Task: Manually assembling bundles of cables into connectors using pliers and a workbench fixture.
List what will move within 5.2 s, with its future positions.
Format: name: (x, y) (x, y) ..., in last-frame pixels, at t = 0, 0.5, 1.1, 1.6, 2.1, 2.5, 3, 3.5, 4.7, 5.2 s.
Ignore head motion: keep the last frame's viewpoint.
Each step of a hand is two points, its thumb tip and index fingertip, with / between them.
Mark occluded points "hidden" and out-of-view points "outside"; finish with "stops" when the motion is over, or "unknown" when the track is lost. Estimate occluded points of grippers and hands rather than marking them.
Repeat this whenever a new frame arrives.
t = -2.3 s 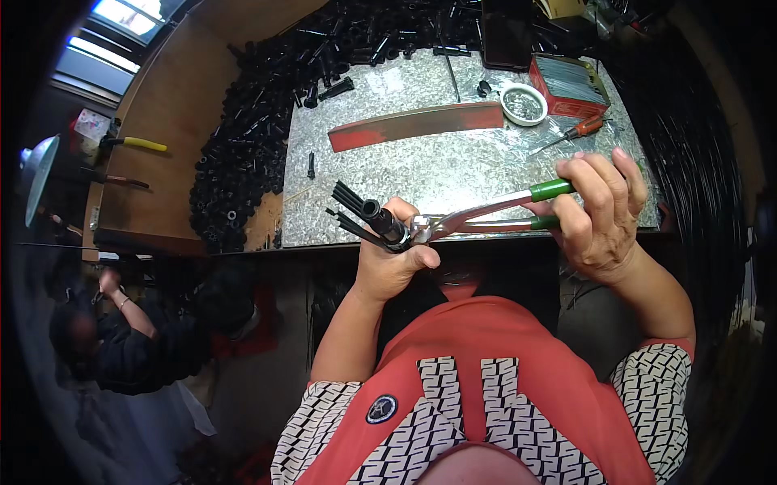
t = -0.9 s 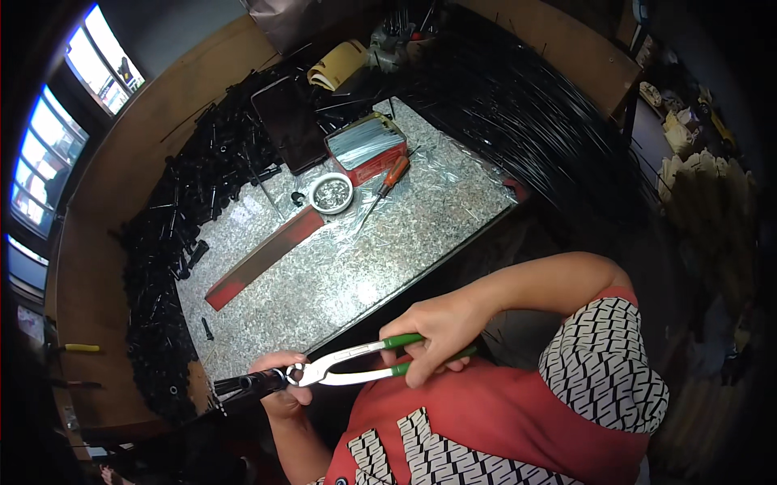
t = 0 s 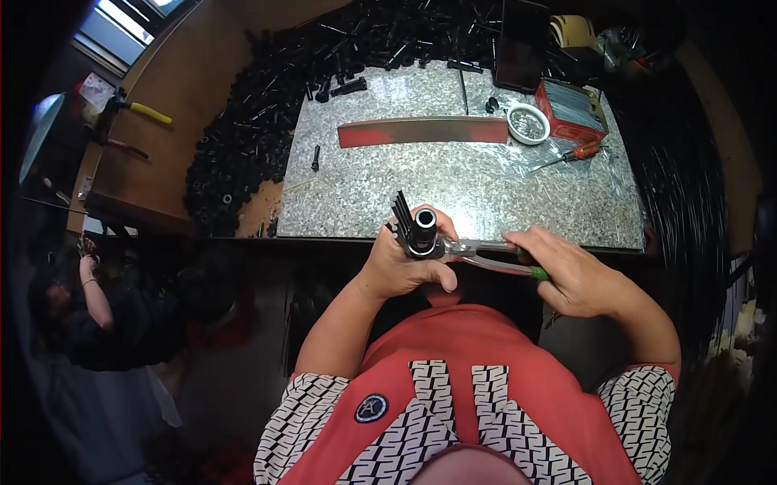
green-handled pincer pliers: (492, 257) (472, 255) (530, 99) (486, 118) (497, 96) (490, 151) (482, 155) (466, 164) (415, 200) (432, 250)
bundle of black ribs with runner: (415, 233) (392, 221) (379, 217) (414, 235) (408, 226) (412, 220) (386, 239) (371, 229) (326, 235) (333, 232)
left hand: (454, 292)/(448, 232) (432, 272)/(430, 225) (436, 248)/(409, 199) (462, 267)/(429, 205) (458, 254)/(425, 197) (460, 254)/(424, 195) (442, 269)/(417, 210) (417, 266)/(396, 194) (364, 276)/(377, 198) (371, 274)/(396, 215)
right hand: (547, 278)/(514, 234) (488, 285)/(498, 260) (547, 130)/(551, 127) (525, 126)/(526, 126) (512, 123)/(520, 122) (445, 216)/(447, 218) (429, 212)/(431, 211) (411, 236)/(408, 235) (432, 269)/(426, 232) (484, 262)/(442, 220)

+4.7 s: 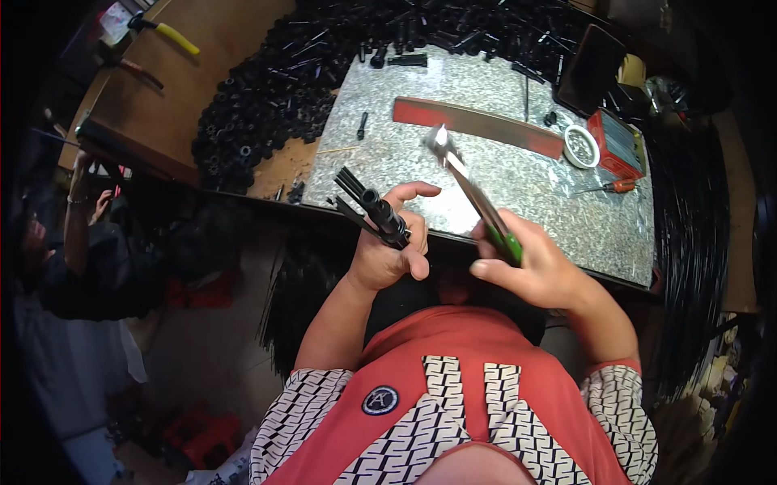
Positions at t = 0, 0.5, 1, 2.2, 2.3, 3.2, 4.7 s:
green-handled pincer pliers: (476, 198) (482, 253) (485, 249) (488, 249) (494, 247) (503, 265) (630, 230)
bundle of black ribs with runner: (376, 215) (385, 213) (388, 211) (390, 209) (387, 210) (390, 226) (514, 230)
left hand: (423, 271)/(433, 185) (432, 271)/(450, 208) (445, 267)/(450, 208) (455, 267)/(443, 201) (443, 270)/(440, 200) (463, 260)/(454, 229) (536, 252)/(490, 137)
right hand: (480, 272)/(479, 233) (526, 273)/(506, 226) (530, 273)/(514, 216) (530, 275)/(511, 217) (534, 268)/(515, 212) (533, 293)/(513, 245) (470, 295)/(480, 282)

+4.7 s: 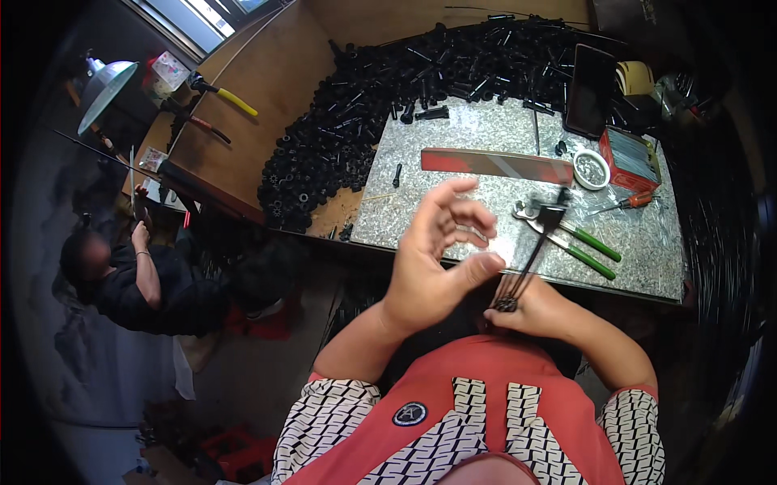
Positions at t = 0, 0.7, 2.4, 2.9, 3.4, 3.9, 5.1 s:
bundle of black ribs with runner: (529, 257) (514, 268) (517, 220) (507, 226) (504, 225) (498, 227) (501, 257)
round black plastic cap: hidden hidden (387, 127) (466, 142) (477, 152) (476, 157) (478, 197)
left hand: (503, 260)/(471, 177) (525, 236)/(523, 222) (381, 133)/(379, 122) (450, 149)/(459, 124) (472, 172)/(479, 135) (465, 167)/(478, 141) (465, 210)/(490, 179)
right hand: (491, 318)/(502, 307) (518, 281)/(514, 251) (517, 193)/(515, 181) (497, 194)/(498, 193) (491, 190)/(494, 189) (485, 192)/(481, 194) (491, 226)/(465, 230)

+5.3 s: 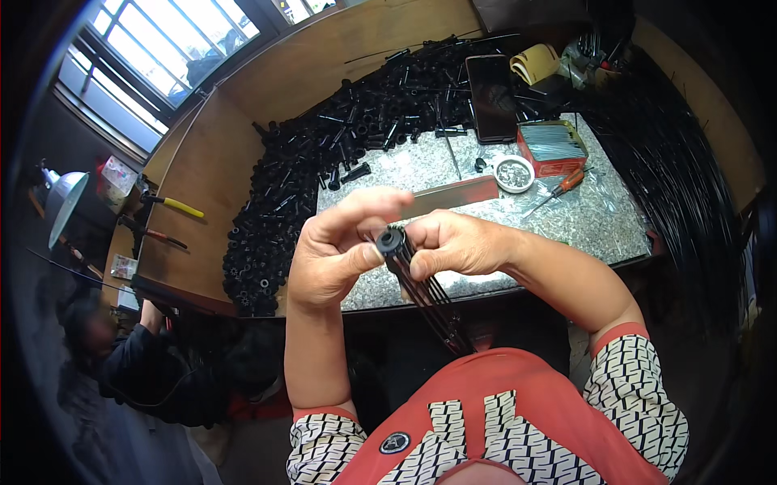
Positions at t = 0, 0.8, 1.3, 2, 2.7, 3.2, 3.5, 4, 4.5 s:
green-handled pincer pliers: (511, 242) (511, 242) (511, 242) (493, 243) (488, 234) (456, 265) (463, 279) (484, 338) (475, 335)
bundle of black ribs with runner: (425, 291) (401, 278) (393, 285) (397, 292) (397, 303) (406, 309) (407, 309) (418, 328) (411, 328)
round black plastic cap: (388, 240) (353, 229) (353, 247) (355, 258) (387, 297) (395, 306) (396, 308) (407, 325) (400, 324)
left hand: (379, 252)/(384, 199) (368, 241)/(364, 211) (384, 238)/(368, 234) (384, 248)/(381, 250) (418, 284)/(392, 279) (433, 328)/(403, 274) (446, 311)/(411, 281) (443, 359)/(440, 312) (423, 357)/(438, 313)
right hand: (408, 273)/(396, 273) (382, 261)/(401, 258) (396, 280)/(403, 261) (517, 262)/(525, 242) (522, 271)/(542, 255) (499, 241)/(495, 224) (513, 253)/(513, 246) (527, 365)/(520, 344) (514, 328)/(520, 345)

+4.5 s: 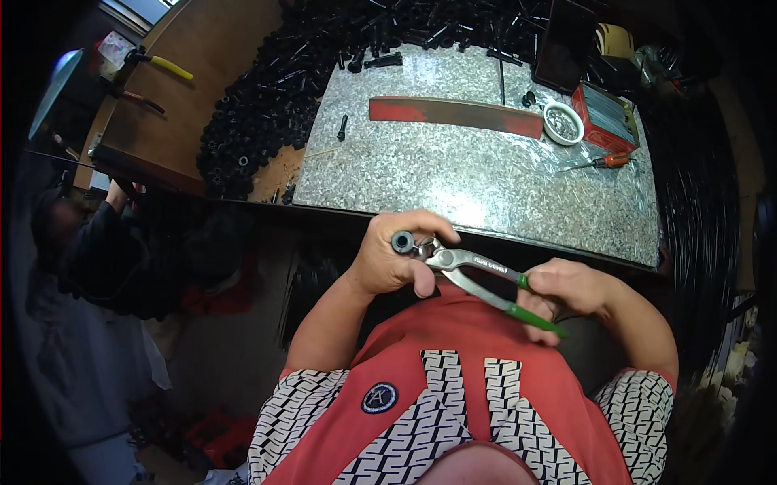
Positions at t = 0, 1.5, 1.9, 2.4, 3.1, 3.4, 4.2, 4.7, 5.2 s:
green-handled pincer pliers: (492, 281) (484, 254) (513, 206) (549, 94) (526, 99) (527, 90) (429, 251) (401, 259) (400, 250)
bundle of black ribs with runner: (414, 250) (426, 242) (411, 231) (384, 247) (402, 252) (400, 253) hidden hidden hidden
round black plastic cap: (402, 241) (415, 235) (407, 226) (370, 245) (391, 250) (389, 251) hidden hidden hidden
left hand: (428, 292)/(447, 240) (450, 284)/(443, 202) (449, 243)/(422, 190) (419, 270)/(395, 198) (443, 281)/(414, 209) (440, 274)/(413, 210) (471, 263)/(431, 202) (462, 258)/(428, 200) (467, 274)/(430, 201)
right hand: (525, 286)/(521, 306) (511, 286)/(516, 261) (545, 226)/(554, 211) (577, 126)/(580, 122) (564, 126)/(565, 125) (560, 119)/(561, 115) (448, 257)/(445, 237) (440, 266)/(436, 238) (445, 264)/(434, 236)

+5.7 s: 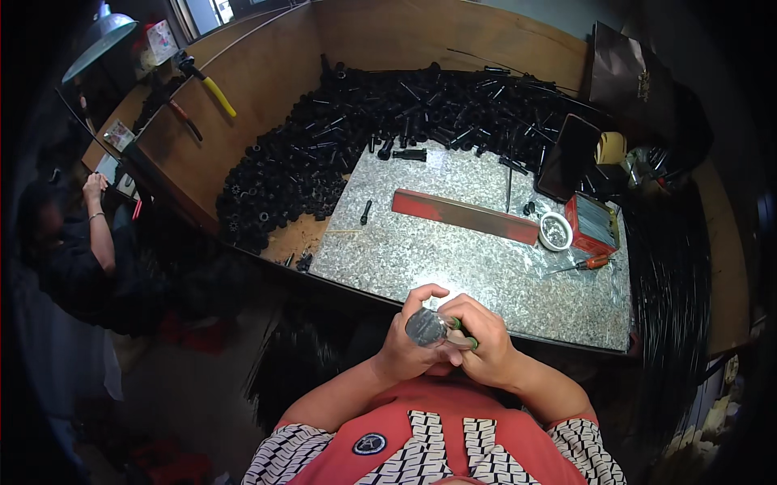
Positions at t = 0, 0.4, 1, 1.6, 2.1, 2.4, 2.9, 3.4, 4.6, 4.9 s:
green-handled pincer pliers: (443, 332) (441, 338) (424, 344) (431, 338) (431, 262) (444, 325) (451, 332) (459, 332) (456, 345) (506, 289)
bundle of black ribs with runner: hidden hidden hidden hidden (399, 323) (366, 318) (392, 323) (403, 326) (399, 330) (238, 310)
round black plastic cap: hidden hidden hidden hidden (391, 319) (356, 313) (383, 317) (397, 320) (391, 323) (115, 281)
left hand: (463, 361)/(442, 296) (463, 350)/(442, 294) (459, 351)/(440, 295) (459, 361)/(449, 315) (423, 358)/(409, 274) (384, 340)/(388, 272) (431, 355)/(411, 283) (449, 352)/(422, 291) (439, 336)/(419, 306) (102, 312)/(142, 255)
right hand: (442, 336)/(445, 322) (439, 341)/(442, 323) (438, 348)/(439, 329) (435, 340)/(439, 326) (424, 338)/(433, 311) (480, 350)/(465, 306) (493, 342)/(472, 309) (507, 338)/(482, 307) (496, 369)/(477, 324) (519, 322)/(524, 275)

